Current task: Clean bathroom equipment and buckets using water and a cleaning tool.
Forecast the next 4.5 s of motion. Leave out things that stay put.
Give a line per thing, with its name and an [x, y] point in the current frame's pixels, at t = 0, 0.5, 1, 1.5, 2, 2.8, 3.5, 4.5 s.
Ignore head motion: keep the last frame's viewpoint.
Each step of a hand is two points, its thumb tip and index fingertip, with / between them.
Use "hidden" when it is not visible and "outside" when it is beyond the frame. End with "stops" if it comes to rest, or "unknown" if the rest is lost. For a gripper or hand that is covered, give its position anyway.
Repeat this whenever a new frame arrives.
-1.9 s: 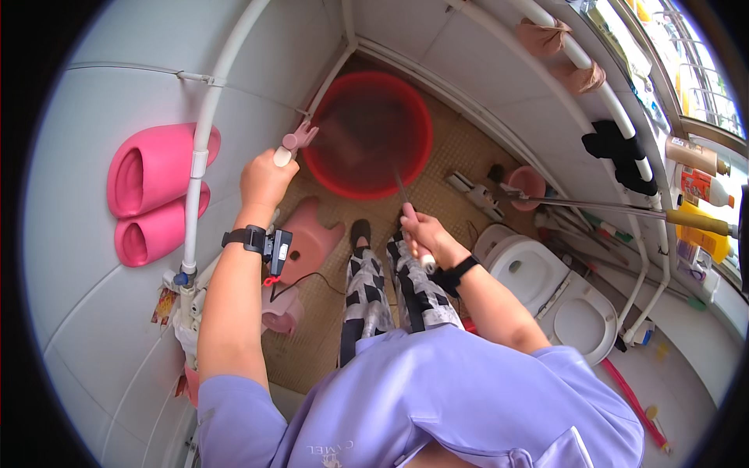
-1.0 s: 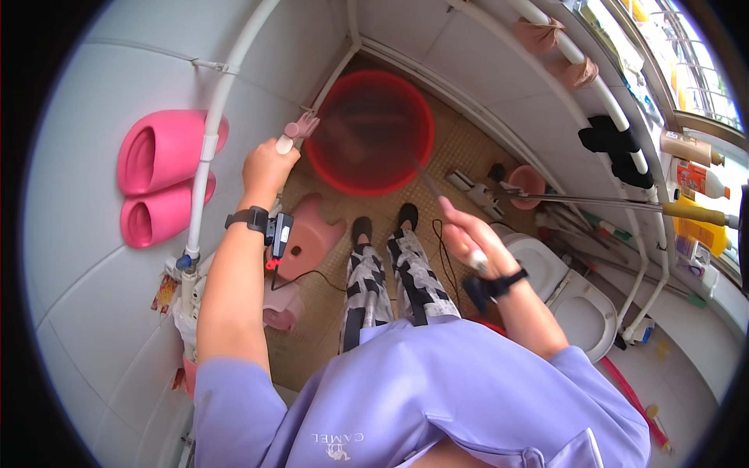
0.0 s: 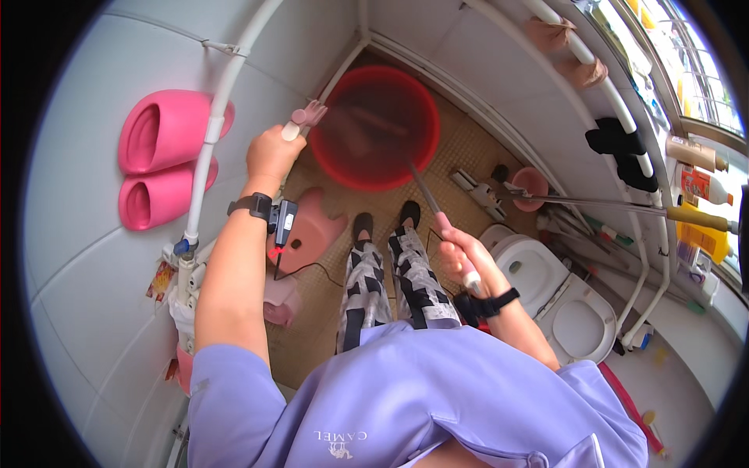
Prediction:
pink long-handled dustpan: [328, 118] [326, 117] [335, 116] [367, 144] [375, 170] [345, 165] [349, 161] [306, 184]
pink broom with metal shaft: [421, 185] [427, 200] [436, 203] [477, 233] [506, 227] [479, 210] [461, 215] [468, 212]
right hand: [449, 235]/[442, 224] [462, 277]/[459, 263] [471, 277]/[462, 264] [518, 327]/[507, 304] [557, 305]/[544, 279] [541, 273]/[530, 256] [497, 268]/[484, 257] [541, 279]/[534, 269]

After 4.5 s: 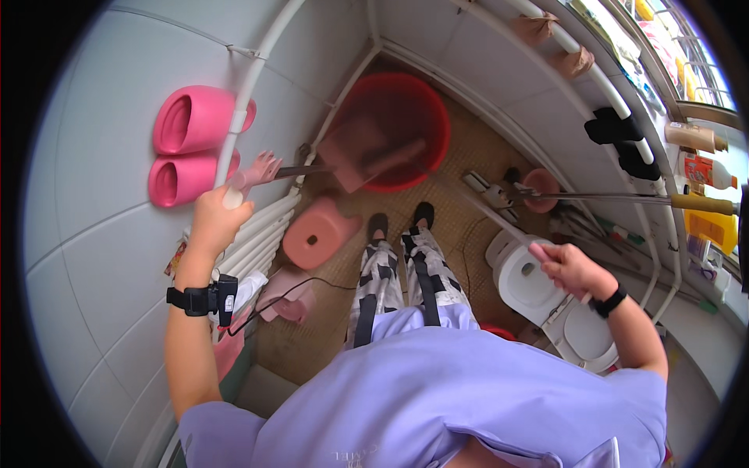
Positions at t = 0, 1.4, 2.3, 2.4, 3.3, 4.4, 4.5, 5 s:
pink broom with metal shaft: [468, 199] [472, 140] [468, 189] [462, 185] [455, 196] [446, 211] [443, 218] [476, 183]
left hand: [247, 204]/[239, 207] [235, 216]/[228, 210] [238, 215]/[230, 210] [237, 216]/[229, 212] [240, 213]/[229, 214] [243, 208]/[232, 211] [243, 209]/[232, 212] [236, 233]/[228, 223]
right hand: [541, 264]/[534, 255] [565, 164]/[550, 154] [514, 246]/[503, 249] [497, 233]/[488, 238] [534, 267]/[535, 259] [495, 281]/[490, 274] [492, 289]/[485, 281] [556, 270]/[551, 251]

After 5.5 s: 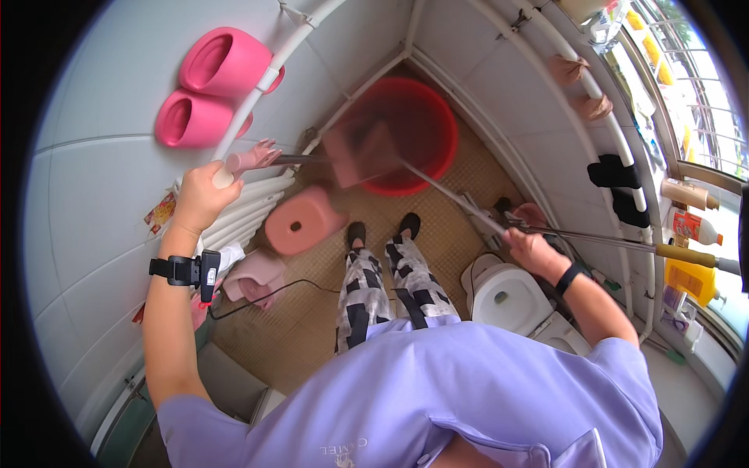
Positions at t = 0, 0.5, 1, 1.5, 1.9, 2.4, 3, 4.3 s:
pink long-handled dustpan: [316, 159] [320, 161] [310, 162] [304, 162] [310, 162] [404, 129] [390, 121] [370, 110]
pink broom with metal shaft: [445, 191] [455, 208] [435, 176] [442, 194] [431, 176] [466, 220] [463, 210] [427, 185]
left hand: [238, 183]/[227, 177] [233, 193]/[218, 192] [231, 195]/[218, 194] [228, 198]/[213, 200] [241, 189]/[228, 187] [374, 131]/[358, 122] [353, 122]/[340, 120] [348, 125]/[335, 127]
right hand: [515, 249]/[511, 238] [504, 270]/[497, 281] [462, 204]/[460, 211] [478, 239]/[471, 238] [452, 208]/[452, 219] [487, 278]/[480, 277] [473, 252]/[471, 257] [448, 224]/[443, 226]

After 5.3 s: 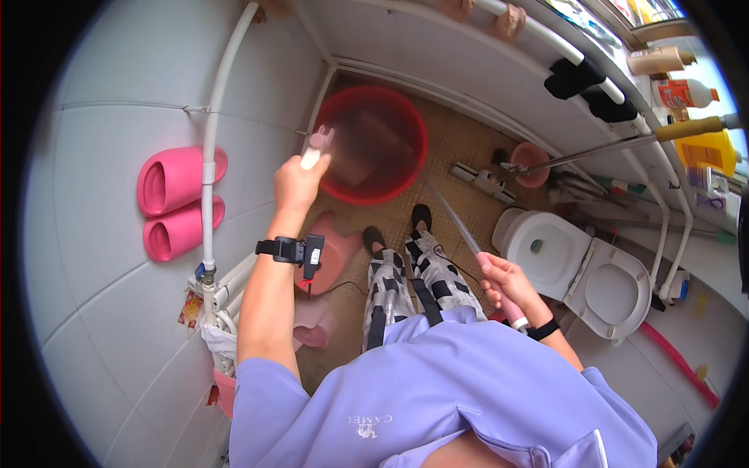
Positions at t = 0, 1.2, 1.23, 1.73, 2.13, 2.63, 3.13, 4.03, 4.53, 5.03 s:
pink long-handled dustpan: [342, 140] [300, 203] [301, 203] [298, 204] [300, 197] [299, 198] [305, 188] [350, 195] [357, 203] [364, 202]
pink broom with metal shaft: [451, 213] [437, 166] [434, 166] [462, 199] [435, 191] [428, 171] [416, 205] [467, 201] [477, 187] [461, 172]
left hand: [325, 160]/[307, 170] [228, 226]/[220, 241] [228, 225]/[221, 241] [228, 233]/[224, 251] [243, 224]/[239, 241] [243, 228]/[240, 244] [267, 203]/[262, 224] [386, 282]/[370, 275] [347, 325]/[344, 318] [366, 325]/[363, 319]
right hand: [486, 266]/[477, 255] [515, 185]/[506, 181] [509, 186]/[500, 183] [520, 235]/[520, 232] [461, 217]/[458, 223] [463, 205]/[465, 214] [464, 246]/[453, 247] [499, 247]/[490, 243] [542, 246]/[531, 233] [565, 200]/[550, 195]

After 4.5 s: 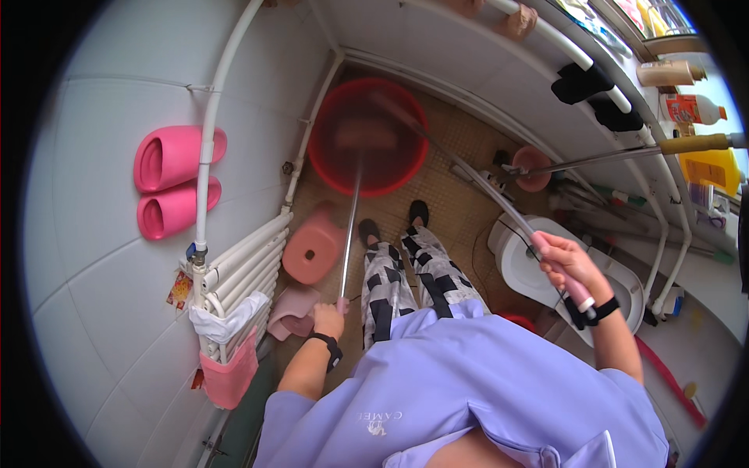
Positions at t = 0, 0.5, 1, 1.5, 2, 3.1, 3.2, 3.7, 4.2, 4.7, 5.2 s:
pink long-handled dustpan: [356, 193] [363, 193] [371, 211] [371, 211] [400, 203] [376, 209] [373, 216] [350, 206] stops
pink broom with metal shaft: [482, 184] [468, 166] [433, 147] [422, 167] [410, 172] [426, 173] [422, 176] [436, 197] [460, 119] [442, 112] [413, 114]
left hand: [339, 317]/[336, 309] [358, 317]/[355, 311] [339, 334]/[346, 334] [356, 328]/[360, 330] [389, 311]/[394, 315] [370, 345]/[369, 342] [367, 358]/[366, 355] [343, 319]/[330, 323] [358, 298]/[350, 297] [355, 314]/[348, 314] [368, 328]/[362, 327]
right hand: [544, 247]/[533, 234] [572, 202]/[556, 196] [546, 154]/[538, 156] [514, 182]/[510, 180] [467, 199]/[470, 195] [511, 193]/[506, 186] [523, 209]/[515, 196] [541, 256]/[530, 237] [533, 113]/[536, 132] [512, 102]/[512, 113] [447, 104]/[452, 114]

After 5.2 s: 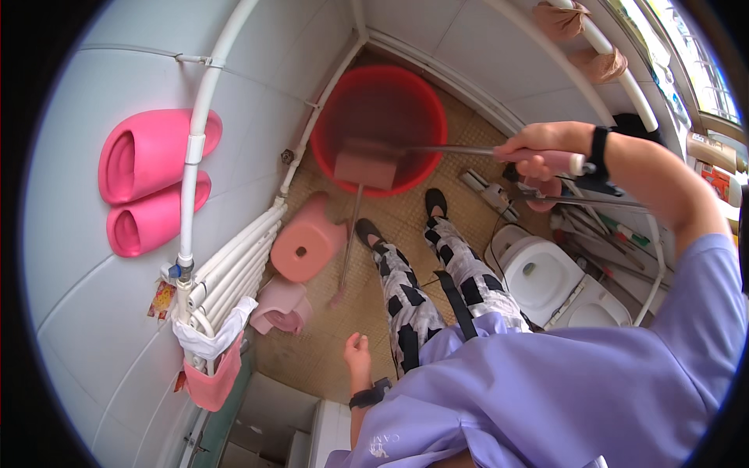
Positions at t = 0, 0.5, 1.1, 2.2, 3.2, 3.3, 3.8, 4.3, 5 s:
pink long-handled dustpan: [356, 208] [356, 208] [356, 208] [356, 208] [356, 208] [356, 208] [356, 208] [363, 193] [372, 193]
pink broom with metal shaft: [462, 150] [445, 197] [419, 169] [430, 152] [477, 202] [479, 208] [441, 176] [443, 174] [440, 169]
left hand: [364, 337]/[357, 334] [355, 333]/[350, 330] [352, 344]/[348, 341] [354, 339]/[350, 337] [361, 337]/[358, 335] [361, 335]/[358, 333] [354, 318]/[350, 317] [360, 228]/[354, 227] [374, 224]/[368, 225]
right hand: [502, 149]/[504, 162] [493, 249]/[491, 237] [446, 188]/[447, 193] [446, 186]/[445, 175] [574, 263]/[552, 240] [582, 258]/[559, 243] [493, 199]/[492, 203] [499, 226]/[497, 219] [517, 246]/[509, 227]

